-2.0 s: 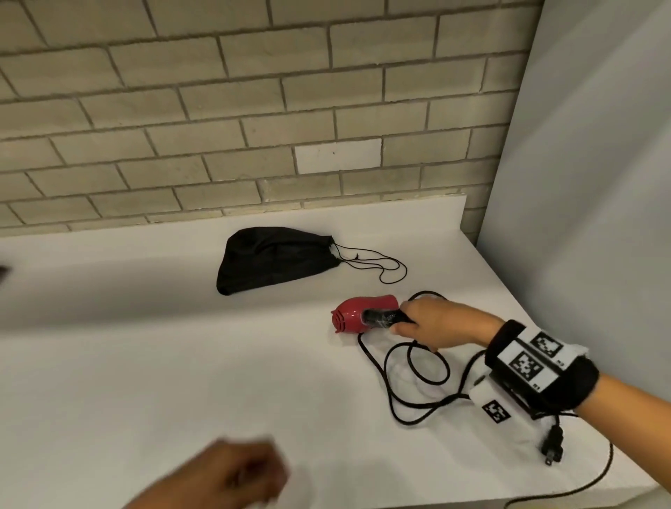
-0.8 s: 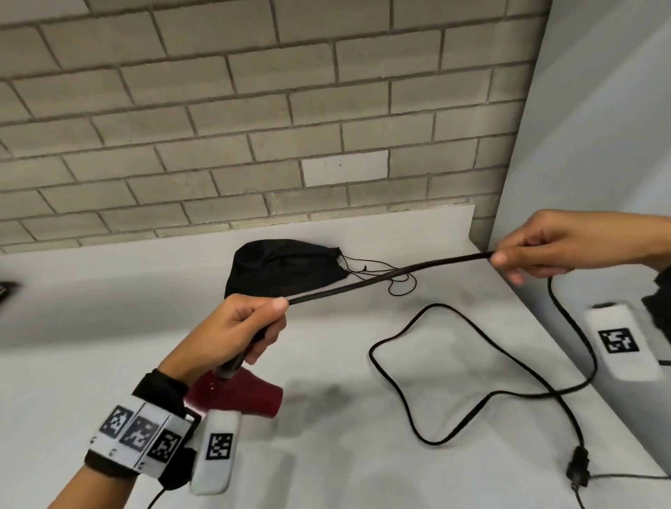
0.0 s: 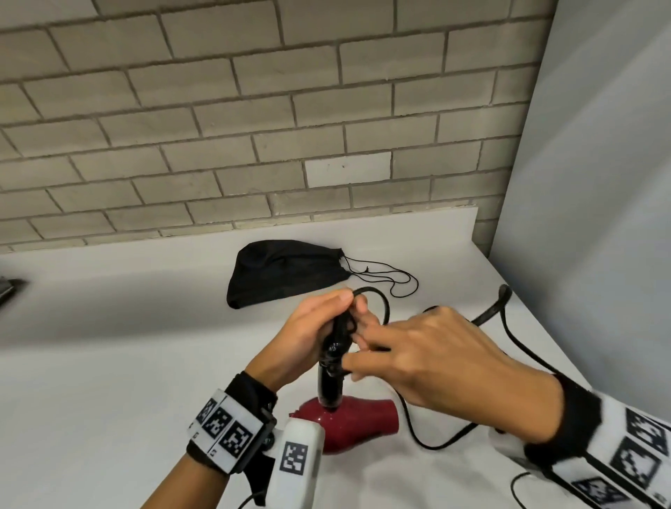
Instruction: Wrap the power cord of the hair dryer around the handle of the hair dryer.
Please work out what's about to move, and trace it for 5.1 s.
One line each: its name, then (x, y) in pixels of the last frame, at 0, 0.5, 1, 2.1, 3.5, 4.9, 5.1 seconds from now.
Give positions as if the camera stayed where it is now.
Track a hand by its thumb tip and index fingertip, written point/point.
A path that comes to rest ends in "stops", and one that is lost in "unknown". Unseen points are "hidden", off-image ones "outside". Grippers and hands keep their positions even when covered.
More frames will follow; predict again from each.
red hair dryer with black handle: (344, 420) (345, 440) (380, 440) (290, 464) (343, 460) (334, 445) (333, 451)
black power cord with plug: (404, 404) (389, 368) (389, 328) (455, 290) (377, 330) (415, 364) (371, 399)
left hand: (350, 293)/(364, 319) (369, 308)/(393, 343) (362, 310)/(374, 342) (292, 296)/(291, 329) (366, 319)/(373, 350) (288, 273)/(314, 290) (301, 277)/(341, 290)
right hand: (374, 362)/(361, 373) (380, 316)/(373, 321) (374, 319)/(406, 297) (534, 348)/(503, 247) (379, 356)/(357, 374) (498, 383)/(468, 373) (497, 434)/(458, 420)

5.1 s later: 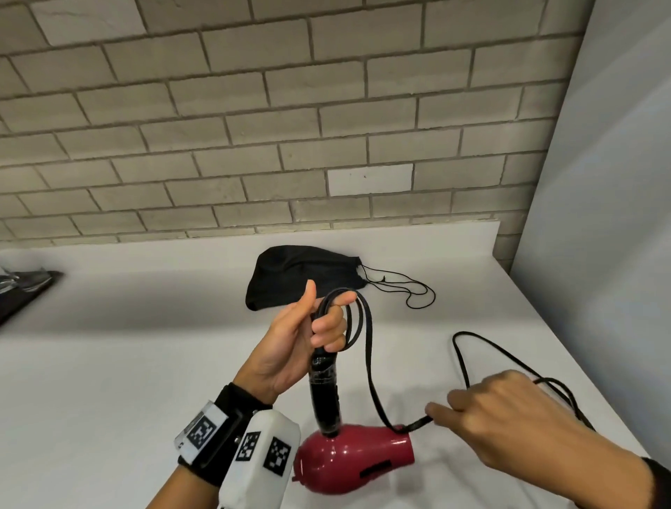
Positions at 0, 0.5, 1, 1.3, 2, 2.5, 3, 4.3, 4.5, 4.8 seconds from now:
red hair dryer with black handle: (344, 454) (344, 450) (364, 442) (351, 449) (364, 445) (369, 457) (393, 479) (283, 452) (294, 441) (323, 458)
black power cord with plug: (383, 409) (448, 313) (402, 382) (451, 277) (388, 331) (412, 359) (411, 356) (465, 276) (475, 263) (454, 336)
left hand: (321, 281)/(359, 296) (313, 289)/(319, 308) (320, 286)/(330, 293) (317, 294)/(324, 302) (363, 297)/(382, 305) (393, 329)/(402, 352) (390, 302)/(390, 340) (322, 298)/(305, 324) (326, 288)/(309, 315) (352, 300)/(339, 327)
right hand: (512, 454)/(471, 435) (514, 323)/(504, 314) (474, 388)/(462, 399) (506, 304)/(501, 295) (408, 424)/(401, 431) (402, 323)/(388, 322) (429, 320)/(395, 348) (608, 244)/(645, 254) (611, 220)/(626, 229) (520, 388)/(507, 299)

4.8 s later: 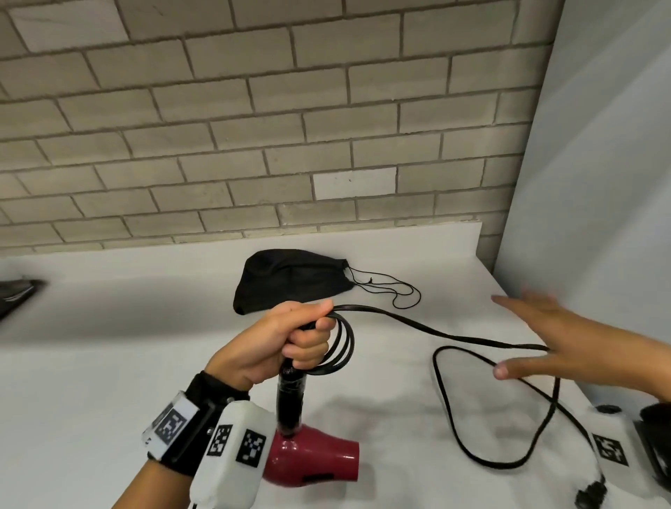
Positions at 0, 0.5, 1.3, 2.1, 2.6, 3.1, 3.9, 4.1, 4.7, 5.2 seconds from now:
red hair dryer with black handle: (304, 454) (288, 441) (359, 466) (366, 457) (367, 480) (300, 464) (283, 450) (291, 451) (346, 447) (371, 455)
black power cord with plug: (430, 332) (421, 319) (387, 349) (392, 358) (373, 348) (357, 380) (310, 328) (316, 329) (355, 320) (364, 329)
left hand: (333, 300)/(319, 326) (301, 279)/(293, 308) (372, 307)/(380, 328) (382, 310)/(380, 344) (363, 307)/(363, 336) (359, 330)/(350, 374) (293, 293)/(289, 320) (299, 293)/(297, 318) (328, 282)/(335, 308) (340, 292)/(353, 315)
right hand: (493, 380)/(484, 296) (514, 326)/(493, 333) (398, 398)/(387, 411) (391, 346)/(383, 341) (380, 360)/(364, 338) (465, 239)/(472, 254) (511, 335)/(501, 272) (489, 370)/(475, 276) (425, 386)/(397, 352) (443, 427)/(400, 395)

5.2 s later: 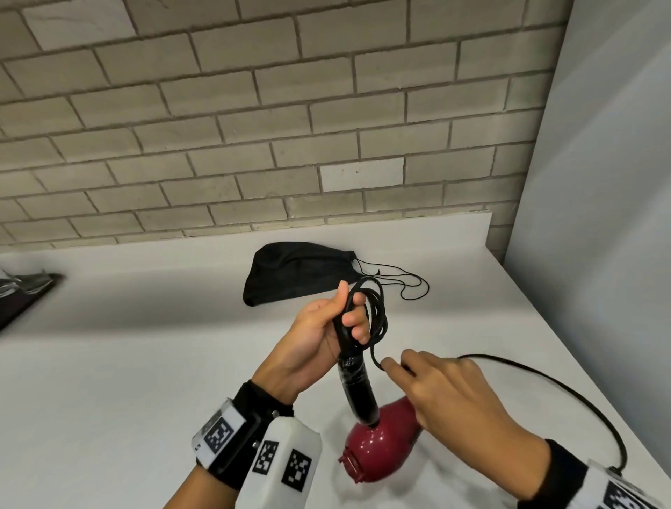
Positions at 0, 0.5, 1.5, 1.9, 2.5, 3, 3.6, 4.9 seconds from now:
red hair dryer with black handle: (377, 439) (370, 462) (399, 448) (387, 465) (330, 455) (189, 438) (265, 433) (345, 434)
black power cord with plug: (371, 318) (387, 329) (385, 319) (387, 336) (374, 355) (217, 308) (290, 322) (377, 326)
left hand: (346, 281)/(360, 303) (384, 308)/(393, 341) (366, 276)/(381, 307) (377, 292)/(385, 325) (371, 321)/(368, 349) (210, 275)/(222, 289) (281, 286)/(271, 309) (377, 315)/(384, 340)
right hand: (450, 415)/(407, 383) (385, 371)/(372, 380) (395, 314)/(378, 275) (394, 322)/(398, 328) (479, 293)/(485, 308) (571, 261)/(606, 264) (445, 349)/(443, 259) (363, 349)/(345, 362)

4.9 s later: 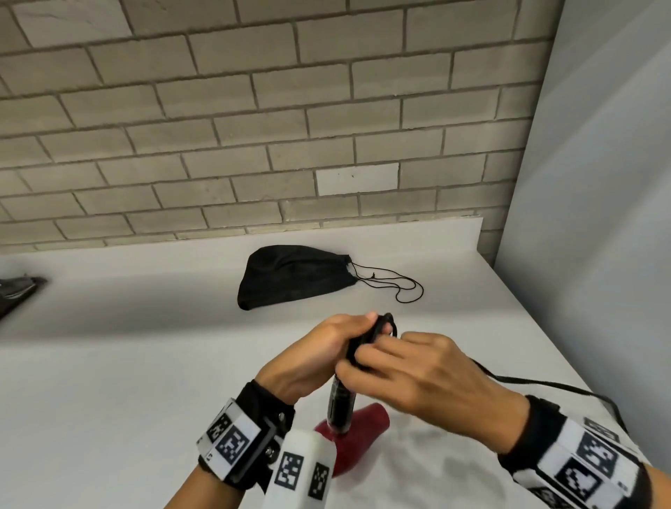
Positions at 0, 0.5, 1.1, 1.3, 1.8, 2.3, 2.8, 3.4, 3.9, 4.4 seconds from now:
red hair dryer with black handle: (351, 436) (369, 452) (381, 441) (345, 417) (338, 442) (369, 450) (387, 450) (389, 459) (362, 445) (383, 438)
black power cord with plug: (382, 327) (383, 344) (381, 333) (326, 307) (325, 324) (363, 370) (402, 358) (397, 349) (358, 332) (372, 323)
left hand: (380, 316)/(388, 341) (357, 271)/(370, 339) (364, 275)/(361, 317) (302, 258)/(299, 293) (297, 271)/(305, 310) (366, 290)/(377, 355) (389, 307)/(388, 350) (383, 297)/(387, 335) (338, 288)/(348, 319) (351, 284)/(373, 304)
right hand: (369, 350)/(351, 363) (372, 311)/(365, 308) (381, 311)/(380, 329) (459, 330)/(457, 346) (483, 386)/(470, 401) (359, 353)/(356, 358) (397, 310)/(400, 333) (403, 323)/(378, 320) (495, 320)/(478, 316) (469, 410)/(432, 396)

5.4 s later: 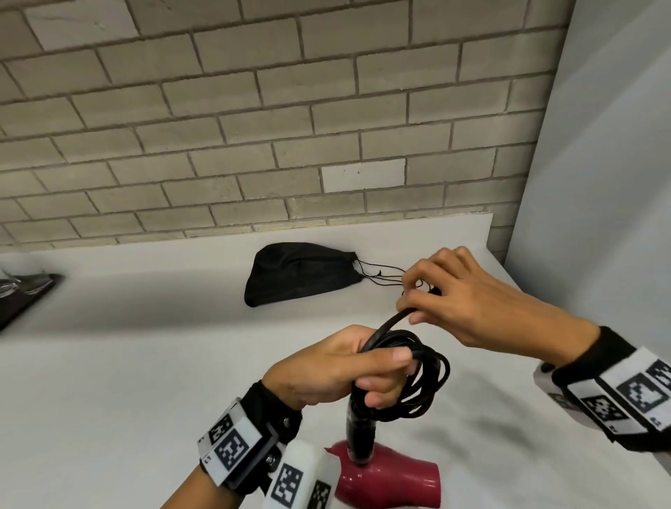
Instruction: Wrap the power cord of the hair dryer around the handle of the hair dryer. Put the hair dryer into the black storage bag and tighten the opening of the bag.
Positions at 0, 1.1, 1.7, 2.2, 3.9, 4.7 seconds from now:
red hair dryer with black handle: (380, 474) (373, 420) (371, 409) (364, 406) (399, 413) (434, 334)
black power cord with plug: (409, 378) (407, 327) (409, 324) (394, 322) (434, 341) (468, 425)
left hand: (419, 353)/(412, 375) (405, 306)/(396, 311) (396, 297)/(392, 293) (388, 290)/(388, 286) (438, 337)/(424, 289) unknown
right hand: (405, 312)/(402, 306) (415, 289)/(398, 289) (412, 285)/(398, 298) (386, 354)/(382, 306) (411, 364)/(399, 346) unknown

